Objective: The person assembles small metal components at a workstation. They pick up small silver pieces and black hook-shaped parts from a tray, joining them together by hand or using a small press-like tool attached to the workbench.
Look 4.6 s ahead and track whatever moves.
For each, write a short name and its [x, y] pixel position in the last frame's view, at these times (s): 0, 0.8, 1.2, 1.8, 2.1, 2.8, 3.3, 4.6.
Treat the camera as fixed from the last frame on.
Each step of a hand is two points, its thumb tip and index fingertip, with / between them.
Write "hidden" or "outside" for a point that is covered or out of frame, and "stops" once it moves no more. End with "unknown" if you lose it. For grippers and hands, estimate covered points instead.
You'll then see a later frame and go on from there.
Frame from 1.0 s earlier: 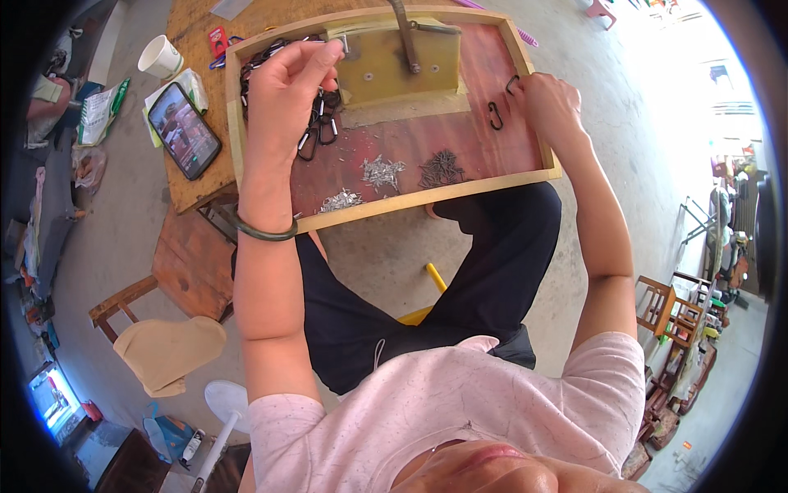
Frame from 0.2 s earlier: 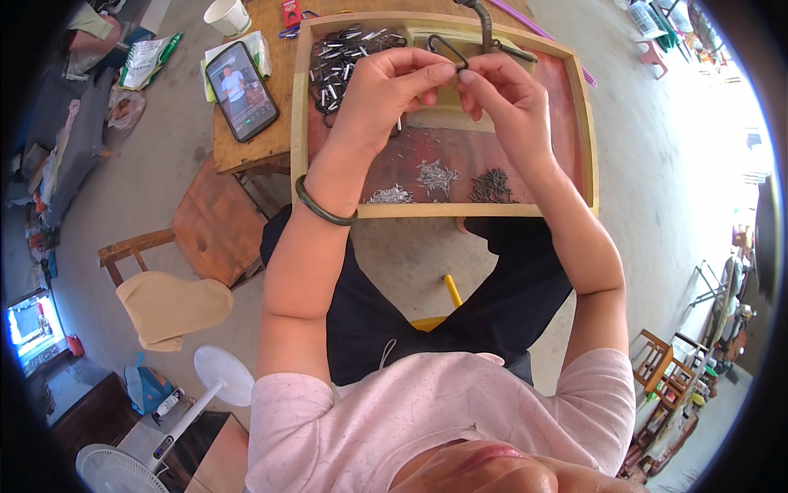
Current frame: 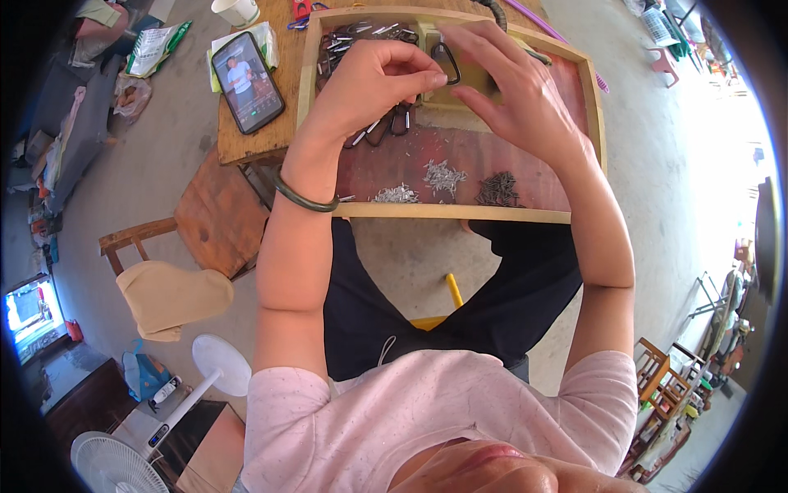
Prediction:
black carabiner hook: [448, 63] [450, 34] [449, 38] [448, 38] [450, 43] hidden hidden [454, 50]
left hand: [442, 78]/[438, 76] [444, 53]/[422, 49] [443, 53]/[419, 58] [447, 57]/[407, 84] [452, 56]/[408, 46] [441, 52]/[405, 11] [434, 51]/[403, 11] [439, 47]/[398, 13]
right hand: [465, 82]/[460, 23] [460, 56]/[461, 18] [457, 57]/[457, 16] [474, 27]/outside [460, 39]/[436, 1] [458, 39]/[431, 5] [460, 42]/[435, 3] [434, 163]/[427, 155]

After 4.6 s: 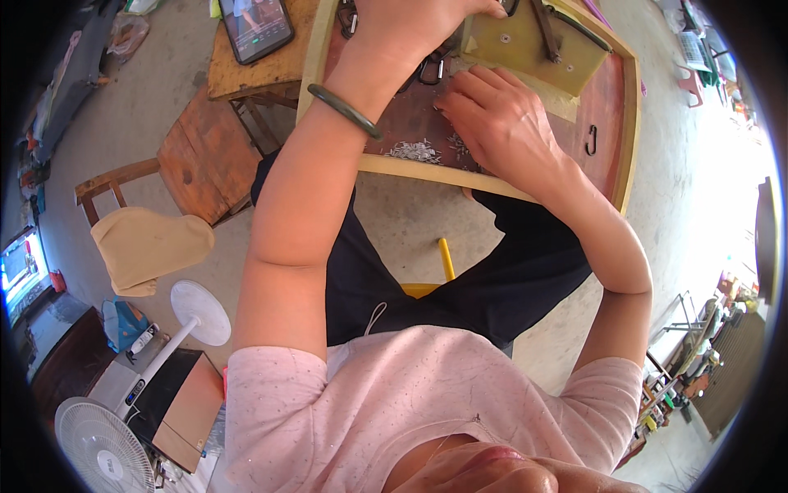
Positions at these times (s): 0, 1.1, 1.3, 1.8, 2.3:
right hand: [461, 123]/[455, 112] outside outside outside outside

